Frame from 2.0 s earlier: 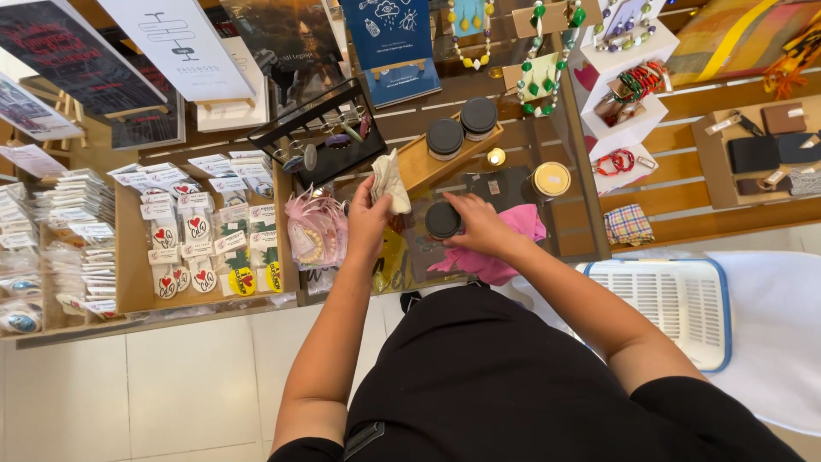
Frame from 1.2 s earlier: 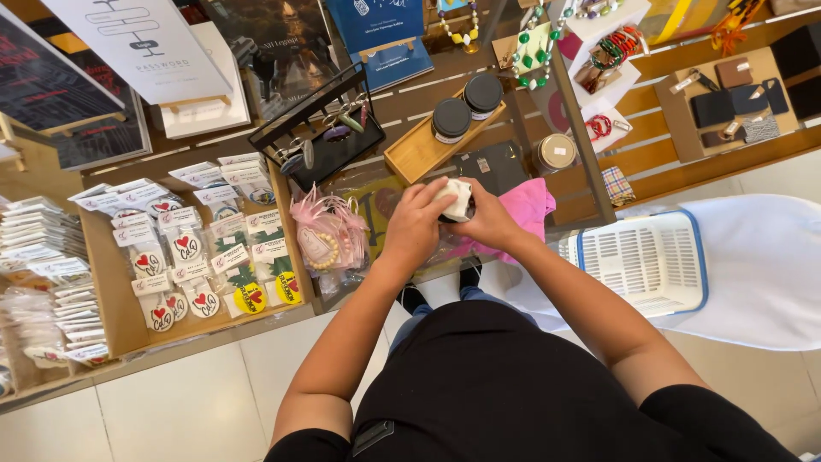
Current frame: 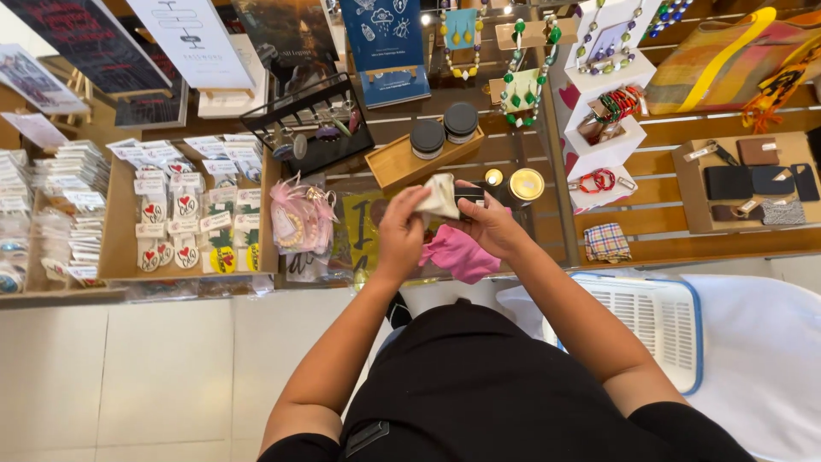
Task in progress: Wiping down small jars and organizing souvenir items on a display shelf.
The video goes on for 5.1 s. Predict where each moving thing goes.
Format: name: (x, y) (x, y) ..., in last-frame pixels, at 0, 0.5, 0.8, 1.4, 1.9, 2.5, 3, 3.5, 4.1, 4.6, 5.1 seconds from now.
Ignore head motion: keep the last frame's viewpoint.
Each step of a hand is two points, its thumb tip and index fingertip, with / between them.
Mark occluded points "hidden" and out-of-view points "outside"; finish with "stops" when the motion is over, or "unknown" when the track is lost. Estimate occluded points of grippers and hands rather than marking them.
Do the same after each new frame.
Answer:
cream wiping cloth: (439, 196) (464, 192) (489, 208) (431, 197) (363, 210) (345, 219) (378, 240) (354, 177) (351, 175) (357, 182) (369, 190)
black-lidded jar: (468, 198) (488, 199) (493, 200) (459, 193) (400, 204) (385, 213) (377, 210) (413, 182) (385, 166) (385, 165) (405, 136)
left hand: (416, 215)/(431, 189) (446, 212)/(456, 185) (465, 220)/(486, 205) (414, 222)/(423, 192) (361, 229)/(357, 201) (341, 235)/(336, 206) (375, 235)/(372, 211) (353, 199)/(338, 172) (346, 192)/(343, 162) (352, 199)/(347, 171) (368, 205)/(365, 180)
right hand: (460, 201)/(457, 182) (491, 197)/(479, 188) (502, 181)/(483, 186) (458, 182)/(448, 169) (391, 195)/(396, 182) (371, 208)/(385, 189) (350, 237)/(369, 189) (389, 206)/(409, 157) (390, 185)/(367, 148) (398, 181)/(383, 166) (439, 172)/(442, 154)

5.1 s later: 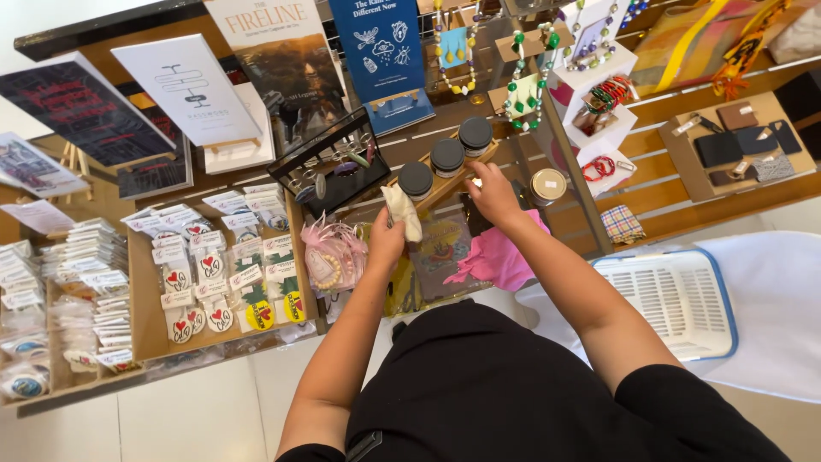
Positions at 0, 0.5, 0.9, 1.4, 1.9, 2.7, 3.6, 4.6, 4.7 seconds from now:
cream wiping cloth: (402, 209) (410, 200) (417, 183) (429, 179) (457, 192) (467, 239) (507, 226) (551, 167) (561, 166)
narrow wooden tray: (444, 177) (454, 175) (459, 159) (466, 151) (461, 146) stops
left hand: (404, 224)/(396, 201) (410, 212)/(402, 193) (416, 195)/(407, 176) (432, 193)/(419, 174) (461, 212)/(444, 191) (458, 280)/(471, 253) (509, 262)/(507, 229) (539, 188)/(545, 157) (543, 186)/(552, 157)
right hand: (467, 183)/(467, 165) (469, 180)/(476, 169) (479, 164)/(482, 155) (488, 153)/(491, 141) (483, 196)/(475, 189) (476, 243)/(466, 237) (497, 238)/(499, 230) (550, 205)/(561, 154) (544, 205)/(553, 158)

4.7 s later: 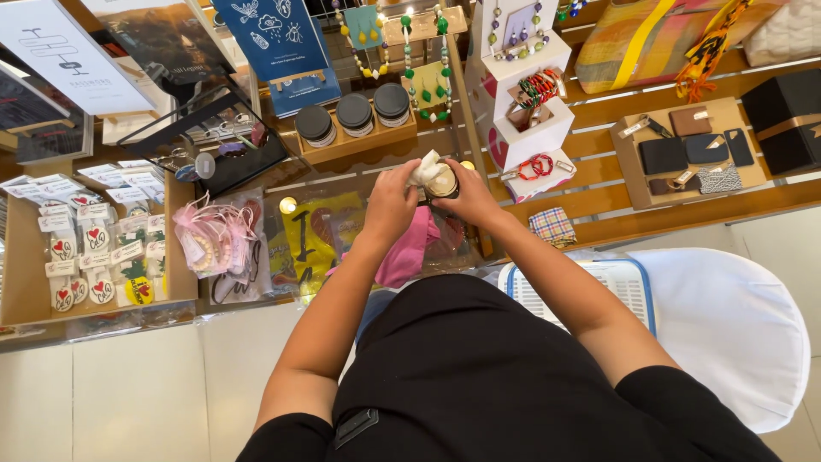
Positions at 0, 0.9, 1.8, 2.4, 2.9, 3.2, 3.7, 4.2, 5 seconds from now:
cream wiping cloth: (430, 171) (353, 185) (254, 259) (260, 250) (335, 217) (333, 192) (373, 182) (378, 184) (292, 169)
gold-lidded jar: (441, 181) (398, 182) (310, 249) (318, 241) (372, 204) (374, 184) (395, 187) (389, 173) (350, 193)
left hand: (412, 191)/(420, 161) (343, 209)/(350, 182) (251, 276)/(244, 258) (256, 266)/(252, 247) (320, 232)/(328, 214) (320, 209)/(326, 189) (356, 198)/(367, 179) (361, 195)/(376, 179) (284, 195)/(284, 166)
right hand: (433, 207)/(447, 158) (375, 202)/(403, 167) (285, 246)/(293, 227) (303, 233)/(302, 213) (367, 194)/(356, 178) (385, 173)/(363, 161) (397, 164)/(387, 163) (394, 167)/(402, 152) (343, 189)/(349, 168)

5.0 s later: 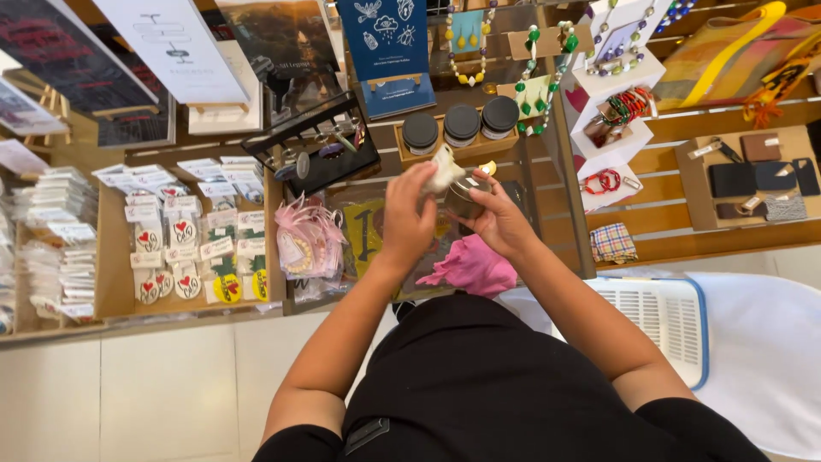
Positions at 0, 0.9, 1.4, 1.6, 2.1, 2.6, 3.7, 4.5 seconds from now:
cream wiping cloth: (443, 169) (448, 225) (440, 204) (429, 204) (433, 209) (433, 212) (416, 225) (482, 247)
gold-lidded jar: (467, 194) (458, 199) (469, 198) (474, 200) (473, 193) (475, 179) (462, 168) (462, 168)
pink cloth: (472, 266) (472, 266) (472, 266) (472, 266) (472, 266) (472, 266) (472, 266) (538, 249)
left hand: (428, 194)/(438, 166) (443, 216)/(440, 197) (434, 205)/(432, 188) (423, 205)/(419, 188) (430, 210)/(422, 194) (430, 212)/(423, 195) (412, 228)/(409, 209) (482, 253)/(482, 232)
right hand: (472, 190)/(474, 169) (454, 213)/(471, 176) (469, 203)/(476, 177) (481, 197)/(476, 185) (455, 207)/(478, 177) (457, 188)/(478, 161) (469, 196)/(488, 176) (499, 248)/(503, 231)

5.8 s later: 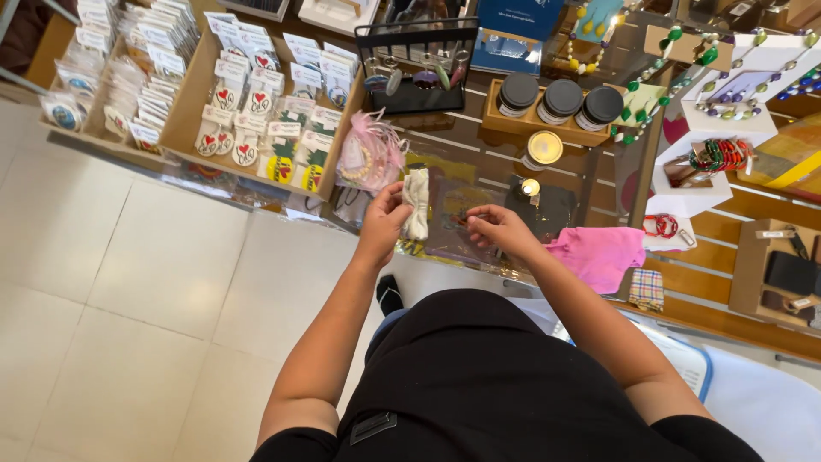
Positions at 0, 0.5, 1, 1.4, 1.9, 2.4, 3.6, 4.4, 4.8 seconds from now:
cream wiping cloth: (416, 203) (320, 171) (330, 178) (350, 180) (377, 183) (374, 200) (390, 221) (446, 213) (462, 173)
black jewelry display rack: (414, 69) (414, 69) (414, 69) (414, 69) (414, 69) (409, 83) (428, 124) (479, 164) (476, 169)
left hand: (412, 209)/(409, 183) (318, 181)/(312, 153) (326, 187)/(325, 163) (349, 186)/(348, 160) (374, 194)/(373, 168) (372, 207)/(371, 182) (385, 228)/(392, 207) (434, 211)/(441, 197) (455, 198)/(463, 167)
right hand: (470, 221)/(469, 214) (392, 184)/(416, 174) (390, 190)/(411, 175) (416, 197)/(428, 186) (468, 77)/(487, 61) (461, 65)/(463, 61) (480, 150)/(480, 138) (528, 197)/(528, 188) (510, 219)/(519, 198)

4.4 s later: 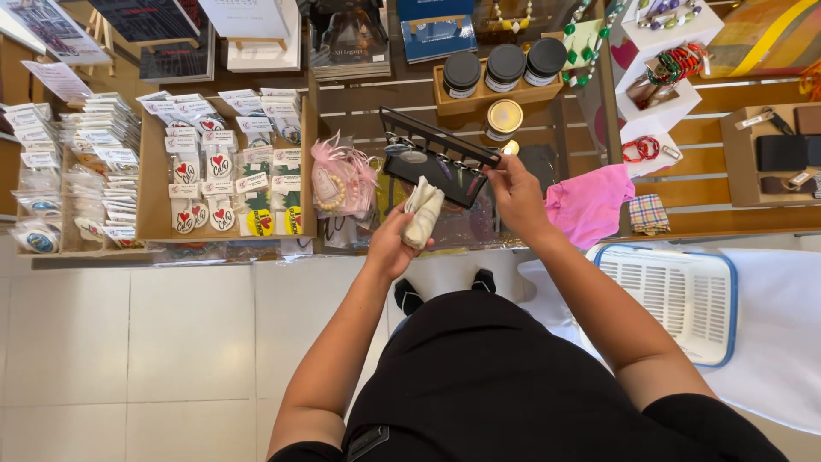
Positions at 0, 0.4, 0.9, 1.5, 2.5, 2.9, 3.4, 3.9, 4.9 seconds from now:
cream wiping cloth: (422, 212) (425, 170) (464, 193) (410, 164) (420, 197) (412, 195) (418, 186) (404, 204) (389, 201)
black jewelry display rack: (436, 158) (443, 161) (434, 155) (436, 165) (429, 167) (429, 168) (434, 169) (433, 173) (438, 182)
left hand: (410, 213)/(413, 198) (425, 195)/(424, 164) (448, 209)/(463, 194) (403, 188)/(408, 166) (412, 223)/(417, 196) (410, 215)/(403, 193) (413, 207)/(409, 182) (400, 222)/(398, 199) (391, 221)/(381, 198)
right hand: (491, 173)/(488, 165) (484, 198)/(486, 175) (480, 199)/(477, 188) (473, 201)/(473, 195) (463, 227)/(456, 219) (463, 186)/(466, 183) (460, 208)/(463, 207) (440, 217)/(450, 214) (477, 171)/(484, 174)

